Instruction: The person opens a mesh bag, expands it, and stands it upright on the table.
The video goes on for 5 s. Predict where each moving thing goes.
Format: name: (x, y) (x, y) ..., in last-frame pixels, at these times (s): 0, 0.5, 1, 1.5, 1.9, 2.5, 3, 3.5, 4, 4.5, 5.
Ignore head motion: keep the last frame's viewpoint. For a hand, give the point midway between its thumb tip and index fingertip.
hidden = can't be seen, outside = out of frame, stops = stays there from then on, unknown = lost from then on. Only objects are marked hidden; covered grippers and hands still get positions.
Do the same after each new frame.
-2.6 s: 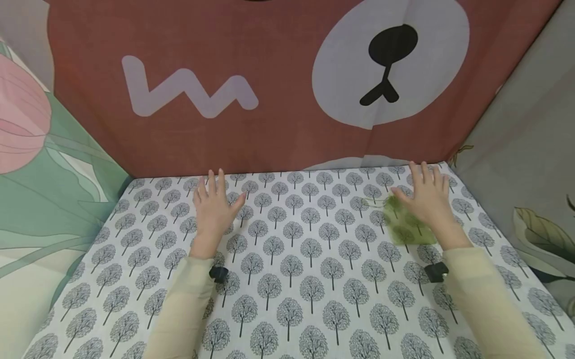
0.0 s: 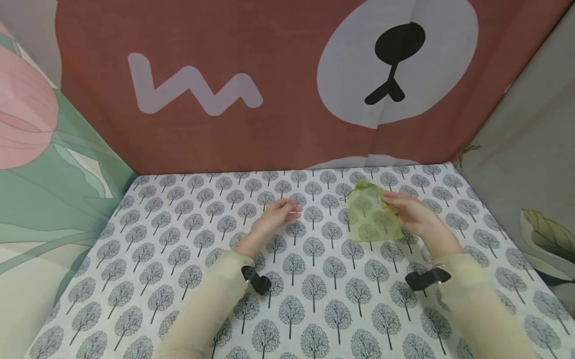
green mesh drawstring bag: (371, 214) (347, 222) (332, 230) (329, 231) (324, 235) (324, 237) (325, 235) (327, 234) (327, 233) stops
left hand: (299, 203) (312, 202) (313, 203) (314, 203) (318, 209) (317, 212) (316, 212) (315, 212) (313, 210) stops
right hand: (385, 196) (359, 203) (343, 210) (341, 212) (336, 209) (335, 212) (336, 213) (337, 211) (339, 209) stops

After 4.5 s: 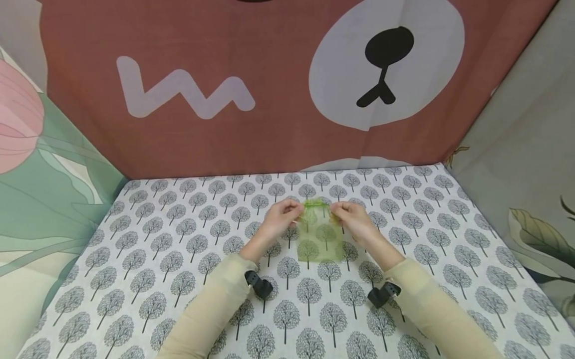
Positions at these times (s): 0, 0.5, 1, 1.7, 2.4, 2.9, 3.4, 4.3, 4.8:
left hand: (306, 209) (306, 209) (305, 208) (308, 214) (303, 218) (307, 217) (306, 212) (296, 202) (299, 202)

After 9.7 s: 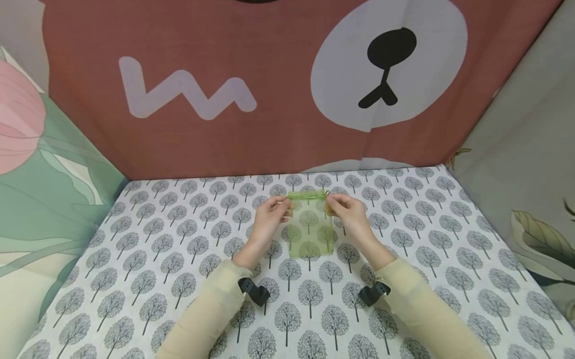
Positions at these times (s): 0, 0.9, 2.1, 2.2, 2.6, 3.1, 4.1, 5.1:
green mesh drawstring bag: (310, 224) (309, 225) (310, 225) (310, 225) (308, 221) (309, 210) (306, 205) (304, 205)
left hand: (292, 200) (289, 198) (294, 210) (297, 217) (293, 215) (296, 216) (291, 212) (293, 208)

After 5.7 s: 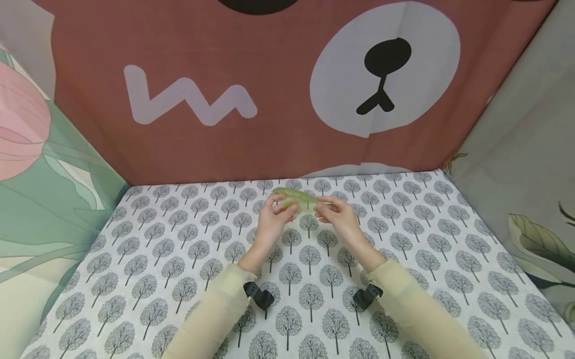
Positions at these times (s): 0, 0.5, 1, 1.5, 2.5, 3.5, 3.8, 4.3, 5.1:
green mesh drawstring bag: (299, 201) (303, 200) (302, 206) (307, 210) (307, 210) (306, 198) (305, 196) (306, 194) (306, 191)

